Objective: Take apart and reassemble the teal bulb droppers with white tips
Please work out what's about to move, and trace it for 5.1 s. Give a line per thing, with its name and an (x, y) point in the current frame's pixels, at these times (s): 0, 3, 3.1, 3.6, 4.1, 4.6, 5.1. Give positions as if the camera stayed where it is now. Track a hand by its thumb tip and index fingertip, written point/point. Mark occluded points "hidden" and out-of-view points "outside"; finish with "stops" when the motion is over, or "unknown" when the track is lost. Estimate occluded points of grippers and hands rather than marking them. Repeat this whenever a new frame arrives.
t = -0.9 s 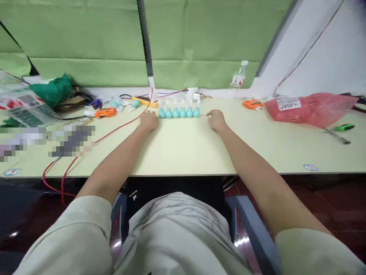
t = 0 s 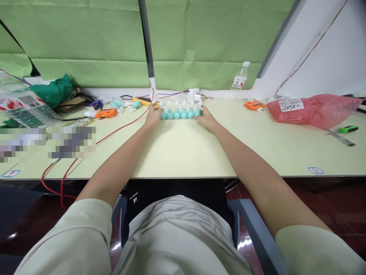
teal dropper bulb: (198, 114) (186, 125) (189, 121) (191, 125) (192, 126) (196, 119) (199, 123)
white dropper tip: (200, 105) hidden hidden (183, 125) (182, 125) stops
right hand: (194, 118)/(198, 106) (178, 129)/(177, 129) (185, 124)/(183, 119) (187, 128)/(186, 128) (187, 126)/(189, 128) (190, 117)/(193, 116) (196, 119)/(198, 117)

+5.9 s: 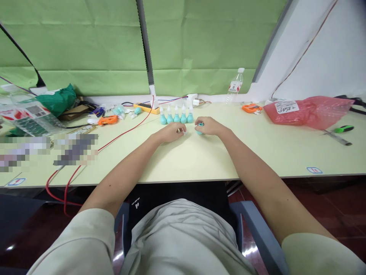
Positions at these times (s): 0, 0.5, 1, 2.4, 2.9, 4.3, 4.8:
left hand: (182, 135)/(186, 133) (182, 125)/(183, 123) (182, 128)/(178, 130) (180, 124)/(178, 123) (182, 125)/(184, 126) (181, 133)/(182, 129) (180, 129)/(183, 128)
right hand: (198, 128)/(196, 126) (183, 129)/(180, 121) (177, 132)/(180, 135) (177, 130)/(182, 127) (181, 127)/(181, 130) (180, 134)/(180, 136) (180, 131)/(180, 133)

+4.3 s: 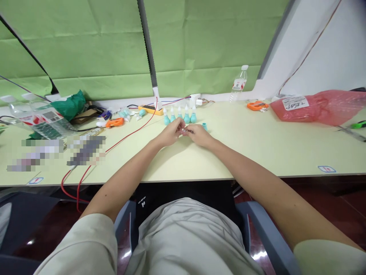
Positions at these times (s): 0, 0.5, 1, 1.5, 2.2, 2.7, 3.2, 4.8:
white dropper tip: (182, 130) (179, 129) (179, 130) (178, 129) (178, 129) (181, 127) (187, 126) (174, 126)
small clear dropper cap: (185, 131) (186, 129) (186, 129) (185, 129) (186, 129) (198, 114) (197, 115) (193, 124)
left hand: (184, 133)/(185, 129) (183, 129)/(186, 128) (182, 130)/(185, 128) (182, 129)/(185, 128) (182, 129)/(185, 129) (183, 129)/(185, 128) (186, 131)/(190, 130) (178, 127)/(179, 127)
right hand: (184, 134)/(183, 136) (184, 130)/(184, 132) (184, 132)/(185, 134) (184, 131)/(186, 134) (183, 130)/(184, 132) (196, 112)/(197, 117) (197, 114)/(199, 119) (193, 125)/(191, 125)

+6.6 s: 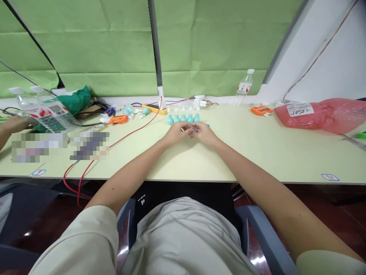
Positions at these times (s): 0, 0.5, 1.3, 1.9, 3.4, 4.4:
left hand: (193, 130)/(193, 131) (189, 127)/(193, 124) (189, 127)/(191, 130) (188, 128)/(190, 130) (187, 131)/(190, 134) (188, 138)/(187, 142)
right hand: (189, 134)/(190, 129) (189, 128)/(190, 130) (191, 131)/(190, 134) (188, 132)/(193, 136) (191, 134)/(194, 138) (191, 140)/(195, 142)

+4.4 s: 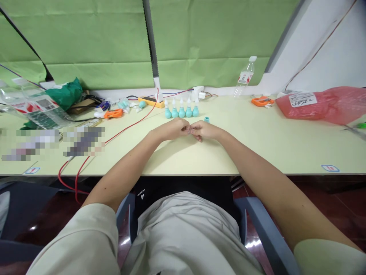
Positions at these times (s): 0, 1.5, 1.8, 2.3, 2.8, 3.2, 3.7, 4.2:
white dropper tip: (185, 129) (186, 124) (186, 122) (185, 126) (189, 120) (188, 120) (187, 123) (187, 124)
small clear dropper cap: (189, 130) (191, 124) (192, 122) (191, 125) (192, 123) (194, 120) (192, 125) (193, 124)
left hand: (186, 131)/(185, 136) (189, 125)/(191, 123) (188, 121)/(190, 121) (188, 126)/(189, 125) (190, 124)/(192, 117) (191, 122)/(194, 118) (188, 127)/(190, 121) (188, 126)/(191, 122)
right hand: (190, 134)/(194, 136) (192, 128)/(191, 130) (191, 123)/(192, 128) (191, 129)/(192, 132) (191, 126)/(192, 127) (193, 123)/(193, 125) (194, 129)/(195, 131) (193, 129)/(196, 130)

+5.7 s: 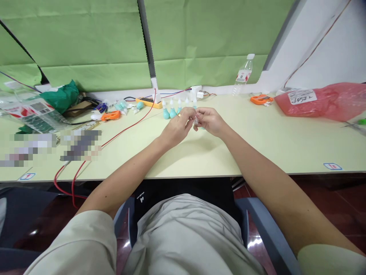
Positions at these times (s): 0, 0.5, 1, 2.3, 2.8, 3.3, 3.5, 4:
white dropper tip: (189, 119) (189, 122) (189, 124) (188, 126) (185, 120) (182, 123) stops
left hand: (192, 120)/(196, 118) (191, 123)/(195, 117) (192, 125)/(192, 120) (191, 126)/(191, 128) (187, 119)/(190, 117) (190, 121)/(192, 122) (189, 122)/(190, 123) (188, 119)/(188, 120)
right hand: (195, 114)/(195, 119) (192, 117)/(194, 121) (190, 121)/(192, 124) (189, 122)/(192, 125) (192, 116)/(195, 119) (191, 117)/(194, 120) (190, 118)/(193, 122) (188, 119)/(194, 123)

